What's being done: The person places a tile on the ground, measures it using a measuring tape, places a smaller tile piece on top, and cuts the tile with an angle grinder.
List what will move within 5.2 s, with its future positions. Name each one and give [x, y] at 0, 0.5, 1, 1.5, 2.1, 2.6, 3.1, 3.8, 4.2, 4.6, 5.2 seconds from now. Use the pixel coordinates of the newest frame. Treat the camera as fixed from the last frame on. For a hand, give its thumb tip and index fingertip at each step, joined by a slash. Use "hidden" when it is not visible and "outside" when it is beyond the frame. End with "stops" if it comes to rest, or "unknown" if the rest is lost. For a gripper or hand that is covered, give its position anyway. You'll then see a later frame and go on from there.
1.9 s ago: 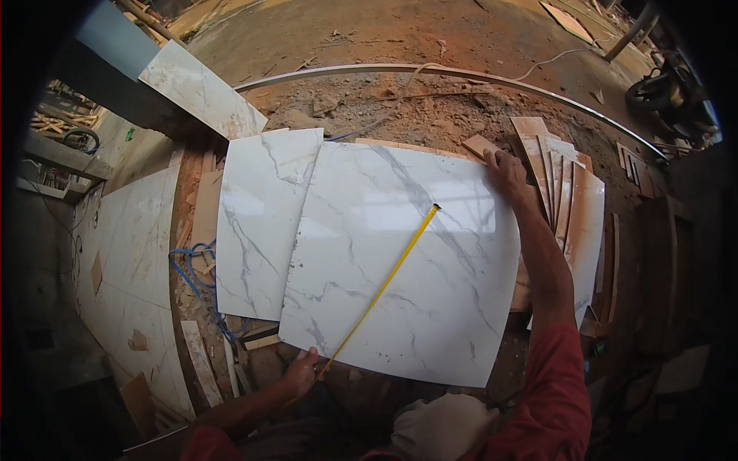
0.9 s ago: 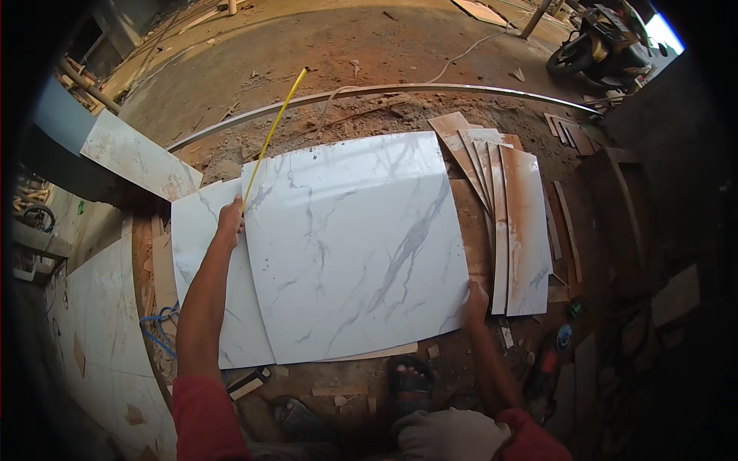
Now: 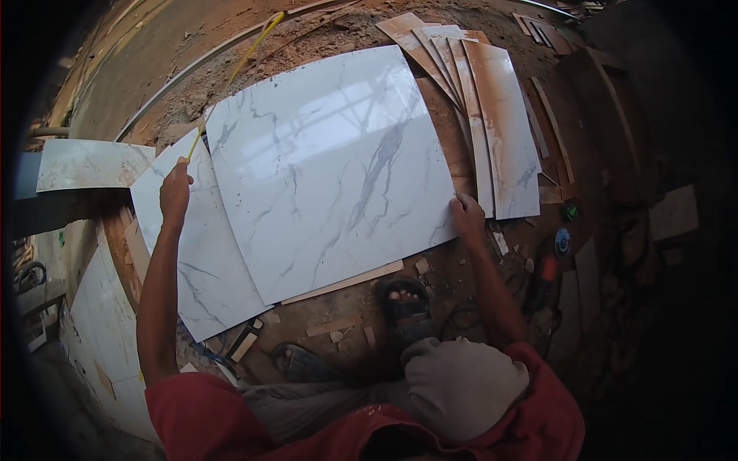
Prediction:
yellow measuring tape: [196, 142] [201, 217] [176, 233] [177, 215] [177, 217] [180, 201] [186, 183] [319, 224] [326, 253] [304, 245] [213, 216]
left hand: [184, 159]/[188, 166] [192, 226]/[194, 222] [170, 257]/[164, 252] [184, 232]/[178, 231] [213, 226]/[211, 224] [181, 206]/[172, 197] [184, 190]/[180, 186] [308, 227]/[306, 233] [320, 253]/[316, 256] [298, 246]/[296, 246] [205, 220]/[205, 224]
right hand: [457, 199]/[458, 195] [454, 209]/[462, 197] [450, 211]/[462, 195] [448, 213]/[459, 197] [448, 213]/[459, 196] [448, 213]/[459, 196] [448, 215]/[460, 198] [430, 213]/[439, 190] [418, 223]/[417, 212] [423, 227]/[421, 218] [488, 216]/[490, 218]

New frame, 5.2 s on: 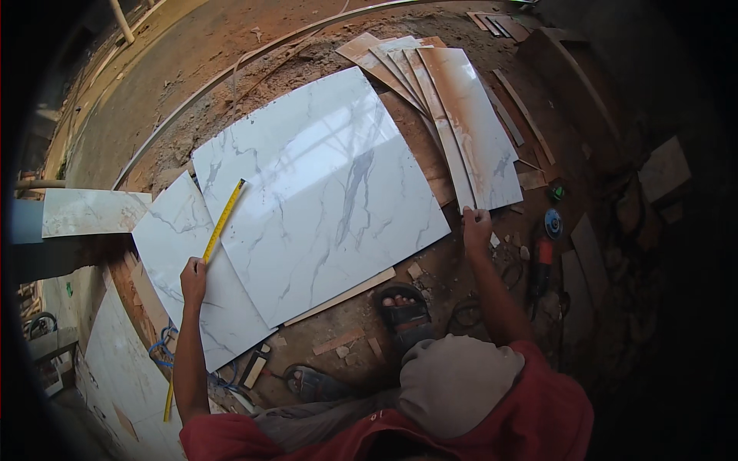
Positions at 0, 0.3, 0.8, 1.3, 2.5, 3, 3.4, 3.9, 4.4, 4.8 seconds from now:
yellow measuring tape: [208, 256] [185, 277] [194, 252] [194, 258] [226, 154] [197, 158] [197, 170] [193, 159] [197, 156] [200, 156]
rust-stained white tile strip: [475, 126] [463, 124] [482, 119] [472, 123] [460, 109] stops
left hand: [201, 260]/[202, 265] [174, 278]/[172, 276] [195, 254]/[192, 247] [194, 264]/[190, 255] [269, 136]/[272, 120] [195, 167]/[191, 162] [196, 178]/[197, 169] [188, 165]/[185, 165] stops
right hand: [466, 211]/[469, 213] [501, 193]/[500, 196] [523, 184]/[522, 182] [510, 192]/[511, 193] [339, 90]/[336, 82] [307, 103]/[305, 99] [303, 104]/[301, 101] [300, 107]/[299, 104] [318, 93]/[318, 91] [319, 94]/[320, 92]

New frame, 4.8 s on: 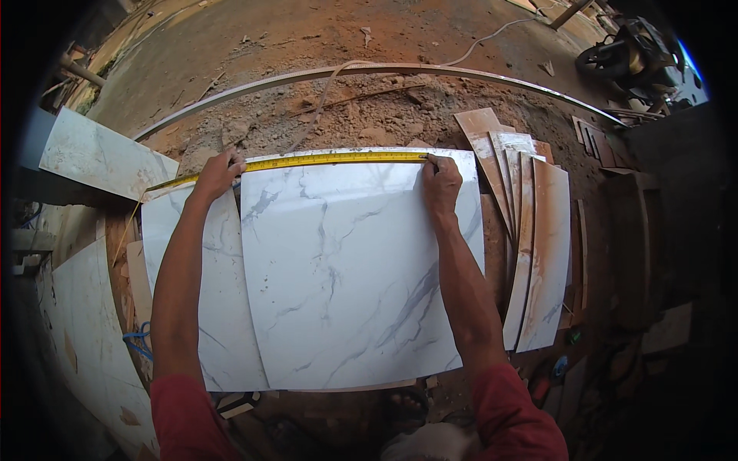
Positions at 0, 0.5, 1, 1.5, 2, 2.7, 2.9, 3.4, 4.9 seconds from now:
left hand: [242, 166]/[237, 165] [238, 164]/[233, 164] [240, 167]/[237, 167] [242, 164]/[240, 163] [238, 168]/[233, 169] [225, 167]/[224, 169] [228, 167]/[225, 167] stops

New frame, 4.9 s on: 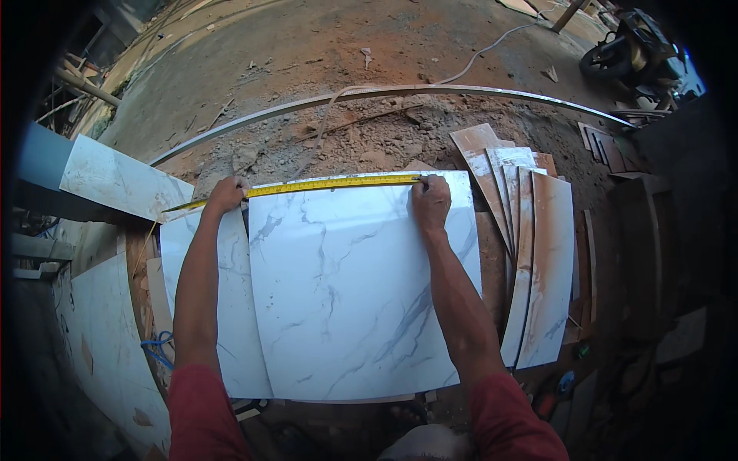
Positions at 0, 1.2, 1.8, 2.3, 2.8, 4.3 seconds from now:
yellow measuring tape: [261, 191] [284, 342] [282, 347] [282, 355] [280, 355] [282, 376]
left hand: [245, 193]/[245, 190] [270, 343]/[271, 338] [267, 344]/[265, 340] [261, 345]/[259, 345] [260, 345]/[258, 345] [261, 364]/[259, 363]
right hand: [421, 182]/[423, 182] [449, 338]/[451, 336] [443, 343]/[445, 341] [436, 347]/[437, 345] [435, 347]/[437, 345] [436, 374]/[437, 372]

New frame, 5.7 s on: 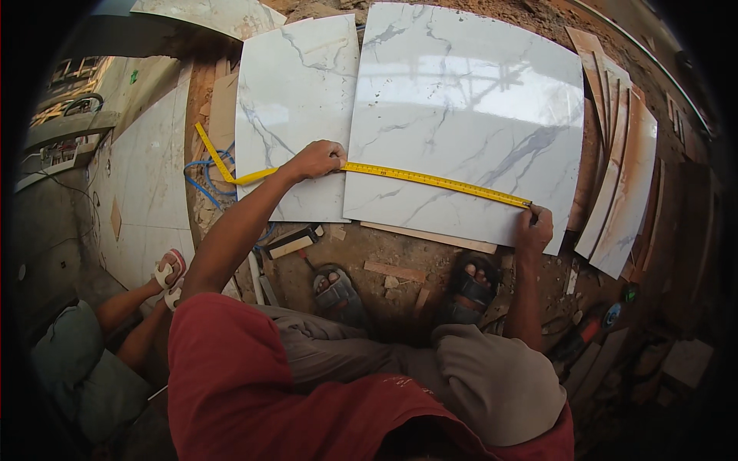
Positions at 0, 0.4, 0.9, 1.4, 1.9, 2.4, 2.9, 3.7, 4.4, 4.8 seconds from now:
yellow measuring tape: [357, 167] [360, 169] [362, 169] [362, 169] [360, 169] [362, 147] [353, 175] [354, 172] [349, 144] [352, 40]
left hand: [343, 164]/[341, 165] [337, 165]/[332, 166] [336, 164]/[332, 166] [337, 163]/[333, 166] [336, 164]/[333, 165] [332, 145]/[330, 148] [329, 171]/[327, 173] [331, 169]/[329, 170] [326, 143]/[323, 145] [327, 44]/[322, 48]
right hand: [531, 211]/[534, 207] [526, 210]/[530, 207] [524, 212]/[526, 209] [525, 208]/[528, 206] [524, 208]/[527, 206] [546, 176]/[548, 174] [521, 216]/[524, 214] [523, 213]/[525, 211] [519, 181]/[522, 177] [515, 61]/[516, 59]

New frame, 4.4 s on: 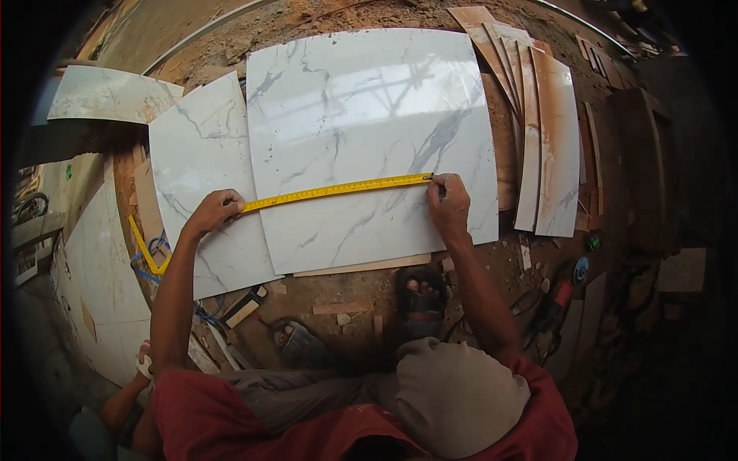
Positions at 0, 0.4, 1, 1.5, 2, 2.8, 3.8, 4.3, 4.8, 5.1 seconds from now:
yellow measuring tape: [258, 204] [238, 97] [239, 62] [244, 59] [260, 58] [260, 58] [258, 58] [258, 56] [261, 56] [254, 84]
left hand: [241, 206]/[239, 209] [218, 107]/[216, 113] [219, 69]/[214, 74] [231, 60]/[227, 62] [247, 61]/[244, 60] [248, 63]/[246, 62] [242, 65]/[241, 66] [244, 60]/[243, 62] [244, 62]/[242, 64] [236, 89]/[233, 90]
right hand: [435, 183]/[437, 179] [401, 64]/[402, 61] [395, 34]/[394, 32] [400, 33]/[403, 31] [399, 35]/[401, 33] [397, 36]/[400, 35] [396, 37]/[397, 35] [396, 36]/[396, 33] [393, 38]/[394, 37] [395, 72]/[399, 71]

